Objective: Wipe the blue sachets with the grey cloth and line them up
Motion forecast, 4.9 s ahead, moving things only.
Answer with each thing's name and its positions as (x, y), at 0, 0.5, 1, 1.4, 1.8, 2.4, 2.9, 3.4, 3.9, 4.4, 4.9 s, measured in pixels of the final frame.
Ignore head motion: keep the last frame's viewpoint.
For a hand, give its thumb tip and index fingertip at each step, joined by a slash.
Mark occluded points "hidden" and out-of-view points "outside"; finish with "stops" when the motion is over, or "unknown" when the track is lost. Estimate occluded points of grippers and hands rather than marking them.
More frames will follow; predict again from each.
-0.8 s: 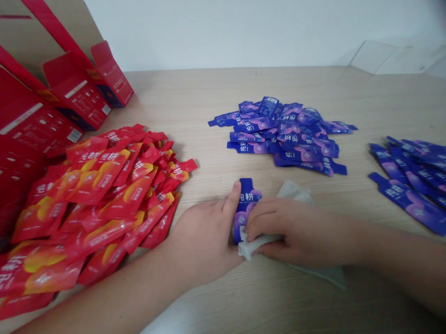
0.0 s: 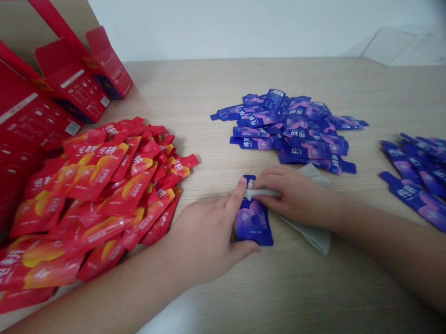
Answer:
grey cloth: (304, 218) (302, 241) (302, 221) (295, 213) (298, 208) (294, 209) (296, 212) (295, 211) (305, 226) (306, 227) (308, 245)
blue sachet: (254, 215) (251, 211) (255, 213) (255, 206) (249, 188) (257, 222) (255, 221) stops
left hand: (252, 244)/(244, 181) (252, 243)/(242, 184) (252, 243)/(242, 179) (270, 267)/(268, 234) (235, 216)/(253, 196) (263, 267)/(267, 210) (264, 268)/(261, 207) (263, 261)/(256, 206) (264, 260)/(249, 193) (263, 256)/(249, 184) (260, 259)/(248, 185)
right hand: (256, 199)/(250, 197) (265, 249)/(258, 254) (253, 204)/(247, 201) (262, 170)/(265, 169) (268, 163)/(274, 162) (265, 165)/(268, 163) (261, 171)/(263, 161) (261, 172)/(262, 162) (258, 190)/(256, 182) (257, 214)/(250, 217) (261, 223)/(256, 214)

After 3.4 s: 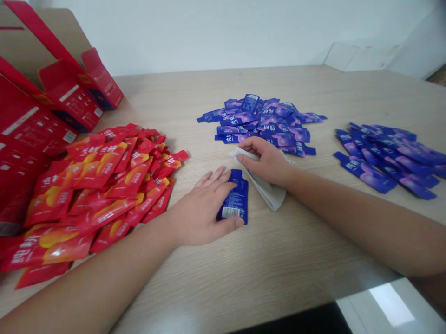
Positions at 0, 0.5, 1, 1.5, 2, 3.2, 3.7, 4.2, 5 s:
grey cloth: (268, 186) (273, 194) (275, 196) (273, 204) (279, 196) (276, 191) (272, 204) (276, 190) (277, 195)
left hand: (244, 226)/(237, 187) (246, 227)/(231, 177) (245, 224)/(231, 170) (243, 227)/(230, 171) (241, 225)/(230, 172) (241, 223)/(229, 171) (241, 223)/(232, 173) (242, 223)/(230, 171) (236, 217)/(227, 170)
right hand: (239, 158)/(239, 151) (237, 172)/(234, 166) (238, 193)/(233, 195) (239, 195)/(235, 189) (240, 186)/(238, 185) (238, 182)/(236, 182) (242, 222)/(238, 227) (238, 178)/(237, 179) (235, 180)/(232, 177)

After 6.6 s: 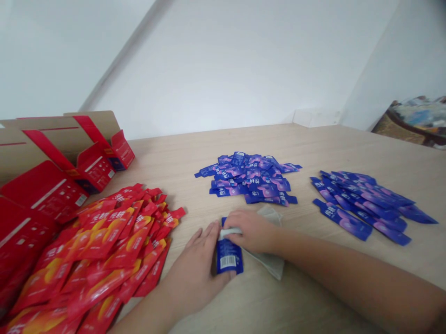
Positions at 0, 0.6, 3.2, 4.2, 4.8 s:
grey cloth: (268, 251) (277, 240) (270, 233) stops
blue sachet: (229, 249) (211, 223) hidden hidden hidden
left hand: (228, 271)/(222, 226) (206, 240)/(212, 216) (243, 284)/(250, 246) (251, 283)/(250, 247) (234, 262)/(220, 220)
right hand: (227, 239)/(224, 235) (231, 225)/(227, 209) (254, 156)/(258, 154) (241, 165)/(241, 161) (240, 166)/(239, 166)

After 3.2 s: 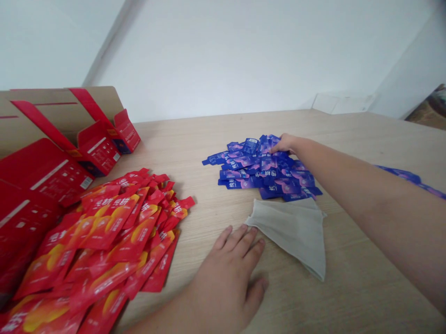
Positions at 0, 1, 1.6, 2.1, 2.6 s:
blue sachet: hidden (259, 155) (255, 151) (253, 252) (250, 248)
left hand: (260, 285)/(268, 244) (270, 287)/(268, 245) (251, 262)/(237, 215) (245, 253)/(249, 252) (239, 247)/(243, 242)
right hand: (269, 144)/(273, 141) (254, 153)/(254, 148) (259, 153)/(257, 153) (257, 198)/(252, 173) (246, 179)/(246, 159)

